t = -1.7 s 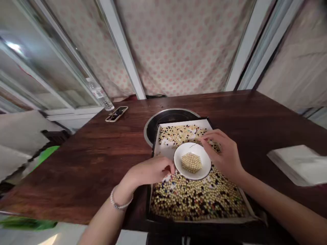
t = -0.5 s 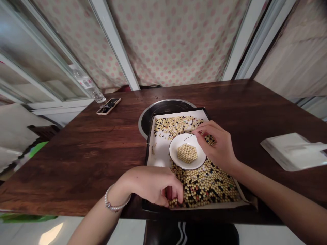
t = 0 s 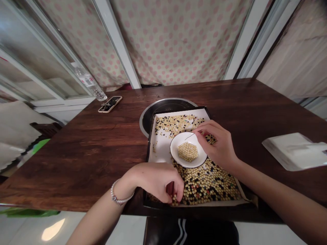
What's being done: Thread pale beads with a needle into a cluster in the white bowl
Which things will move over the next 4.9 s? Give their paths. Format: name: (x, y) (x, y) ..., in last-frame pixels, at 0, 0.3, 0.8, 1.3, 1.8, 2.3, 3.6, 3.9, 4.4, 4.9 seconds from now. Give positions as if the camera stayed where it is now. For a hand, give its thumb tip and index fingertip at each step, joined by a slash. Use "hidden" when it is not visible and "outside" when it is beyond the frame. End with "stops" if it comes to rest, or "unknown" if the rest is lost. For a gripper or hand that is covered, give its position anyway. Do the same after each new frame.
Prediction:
thin metal needle: (190, 136) (190, 136) (189, 136) (188, 138) (187, 141) (186, 140) (184, 140) stops
small pale bead: hidden (176, 196) (176, 188) (178, 156) (176, 152) (173, 139) (170, 132) stops
left hand: (168, 203)/(180, 206) (170, 198)/(183, 203) (176, 192)/(184, 191) (176, 158)/(181, 153) (173, 154)/(175, 151) (171, 141)/(173, 137) (170, 134)/(172, 131) (170, 134)/(171, 131) (170, 134)/(170, 132) (169, 133)/(170, 129)
right hand: (199, 133)/(194, 135) (198, 134)/(193, 135) (198, 133)/(193, 134) (197, 135)/(192, 135) (198, 142)/(194, 139) (197, 141)/(193, 139) (194, 139)/(191, 138) (194, 140)/(190, 138) (193, 141)/(190, 140) (195, 138)/(190, 137)

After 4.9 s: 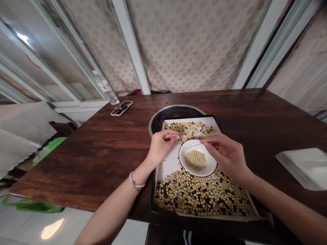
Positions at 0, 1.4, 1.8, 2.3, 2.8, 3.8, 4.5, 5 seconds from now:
thin metal needle: (195, 145) (196, 142) (203, 142) (205, 142) stops
small pale bead: (178, 137) (188, 141) (189, 141) (187, 140) stops
left hand: (179, 138)/(180, 135) (188, 144)/(188, 141) stops
right hand: (206, 146)/(202, 144) (209, 149)/(203, 144) (213, 147)/(208, 143) (214, 146)/(209, 142) (214, 145)/(209, 141) (213, 144)/(209, 139) stops

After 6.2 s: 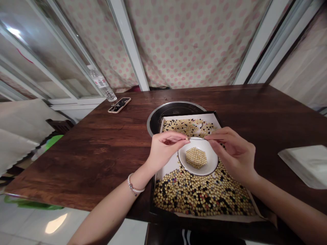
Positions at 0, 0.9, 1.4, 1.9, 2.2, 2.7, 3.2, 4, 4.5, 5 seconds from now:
left hand: (189, 144)/(187, 139) (191, 147)/(191, 143) stops
right hand: (210, 143)/(206, 140) (202, 147)/(195, 143) (205, 144)/(200, 140) (202, 147)/(195, 144) (202, 145)/(196, 143) stops

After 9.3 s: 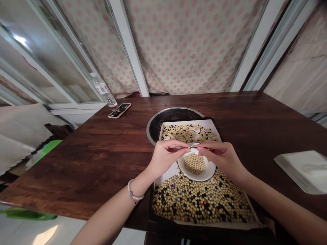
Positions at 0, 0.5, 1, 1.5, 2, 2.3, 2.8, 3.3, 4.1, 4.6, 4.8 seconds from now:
thin metal needle: (193, 147) (203, 139) (207, 137) (207, 136) (202, 136) (205, 139) (200, 149) stops
small pale bead: (190, 147) (187, 145) (184, 142) (186, 142) (186, 142) (186, 142) (187, 143) stops
left hand: (190, 152)/(190, 147) (187, 147)/(185, 137) (184, 145)/(185, 143) (183, 145)/(186, 143) (185, 146)/(186, 143) (184, 146)/(186, 143) (185, 147)/(188, 145) stops
right hand: (198, 151)/(194, 149) (207, 139)/(202, 141) (212, 137)/(210, 140) (212, 134)/(211, 137) (212, 133)/(216, 136) (211, 136)/(215, 138) (207, 149)/(207, 149) stops

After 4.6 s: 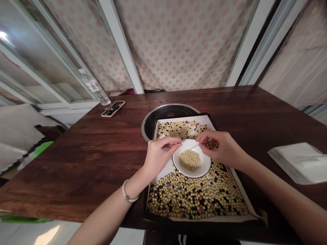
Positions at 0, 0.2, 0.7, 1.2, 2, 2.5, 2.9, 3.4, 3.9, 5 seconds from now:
left hand: (180, 146)/(183, 142) (180, 146)/(183, 142) (180, 145)/(183, 143) (181, 146)/(183, 143) (182, 148)/(180, 136) (182, 148)/(181, 137) stops
right hand: (202, 147)/(202, 148) (203, 147)/(202, 147) (199, 149)/(200, 150) (201, 147)/(200, 148) (202, 150)/(203, 148) (200, 151)/(201, 151) (203, 142)/(204, 141) (198, 146)/(200, 147) (197, 147)/(198, 149) (197, 148)/(198, 150)

